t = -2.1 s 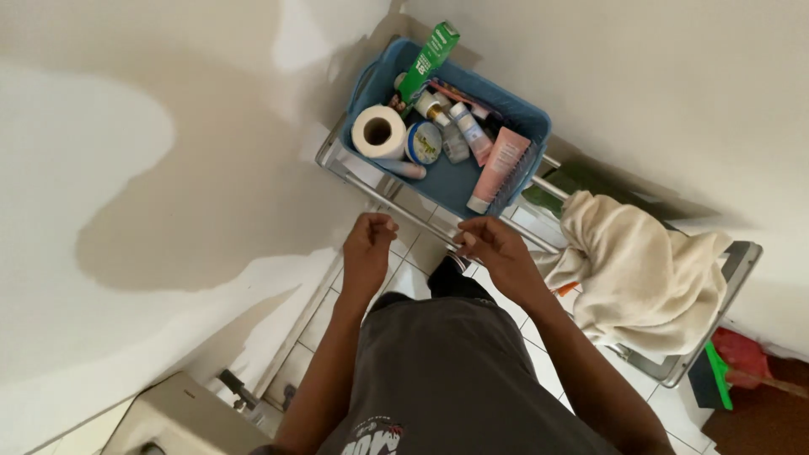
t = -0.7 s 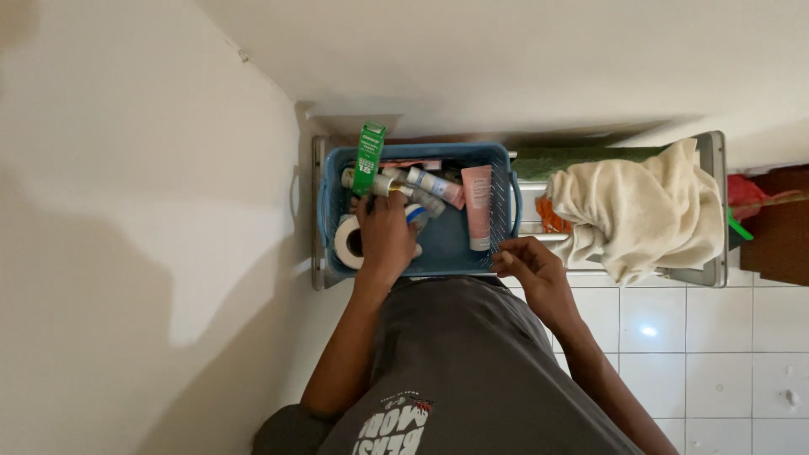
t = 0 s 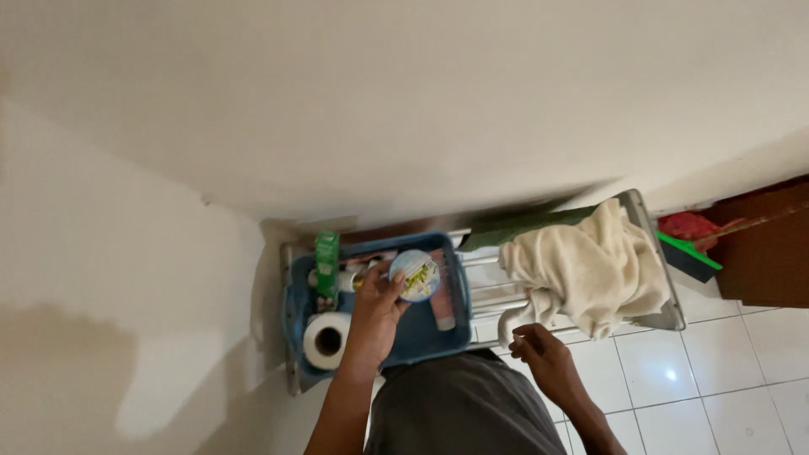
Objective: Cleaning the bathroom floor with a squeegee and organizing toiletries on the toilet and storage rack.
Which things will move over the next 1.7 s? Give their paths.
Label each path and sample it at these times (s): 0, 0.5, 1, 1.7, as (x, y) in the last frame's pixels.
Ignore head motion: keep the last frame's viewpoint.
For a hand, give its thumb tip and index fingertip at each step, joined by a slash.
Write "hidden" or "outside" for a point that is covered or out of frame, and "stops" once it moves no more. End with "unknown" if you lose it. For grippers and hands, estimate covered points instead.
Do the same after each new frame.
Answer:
round blue tub with printed lid: (413, 276) (482, 263) (534, 305) outside
left hand: (397, 276)/(395, 264) (476, 267)/(465, 253) (535, 298)/(534, 282) outside
right hand: (518, 339)/(515, 335) (560, 350)/(562, 335) (575, 349)/(563, 338) outside

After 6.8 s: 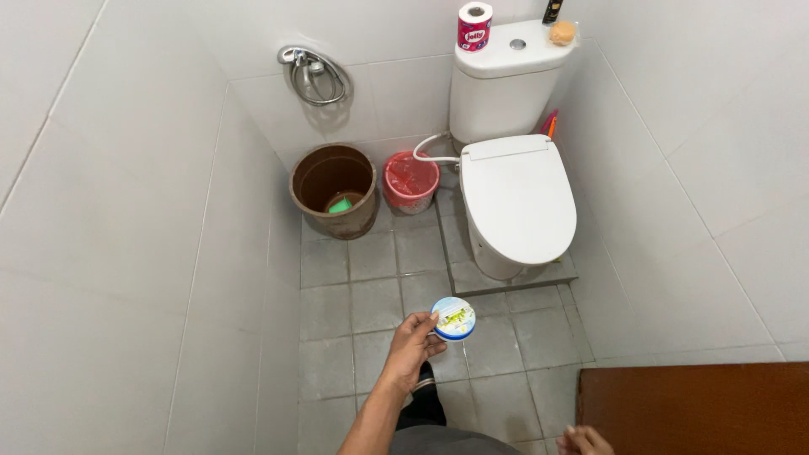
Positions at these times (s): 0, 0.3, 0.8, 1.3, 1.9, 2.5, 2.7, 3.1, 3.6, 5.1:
round blue tub with printed lid: (453, 318) (456, 241) (475, 147) (507, 101) (526, 52) (531, 33) (534, 30) stops
left hand: (433, 315)/(437, 318) (439, 227)/(440, 233) (465, 128)/(464, 138) (499, 83)/(498, 95) (521, 34)/(513, 38) (526, 22)/(519, 12) (525, 17)/(520, 10) (527, 15)/(523, 8) (519, 19)/(519, 16) (490, 196)/(491, 197)

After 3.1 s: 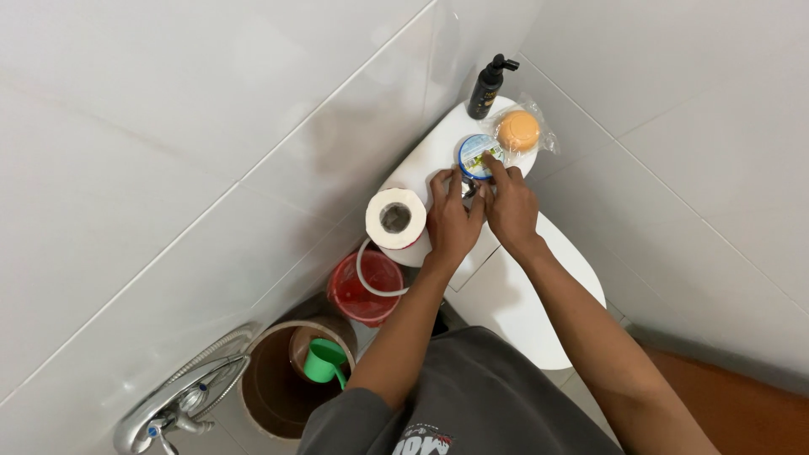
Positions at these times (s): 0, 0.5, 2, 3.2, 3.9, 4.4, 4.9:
left hand: (483, 192)/(460, 167) (473, 200)/(468, 192) outside outside outside outside outside
right hand: (482, 185)/(487, 154) (480, 218)/(501, 181) outside outside outside outside outside

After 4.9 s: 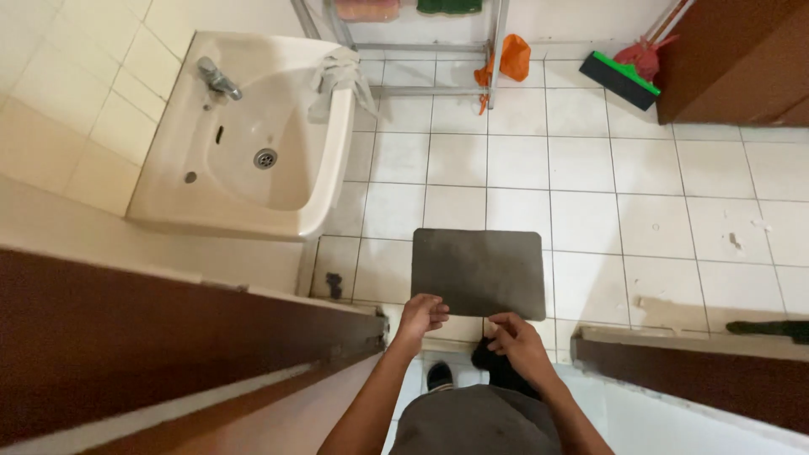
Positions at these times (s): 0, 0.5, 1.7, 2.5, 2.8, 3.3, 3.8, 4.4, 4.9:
left hand: (434, 299)/(440, 301) (476, 193)/(479, 204) outside/(393, 6) outside outside outside outside outside outside
right hand: (498, 327)/(492, 320) (548, 192)/(543, 198) outside/(435, 4) outside outside outside outside outside outside

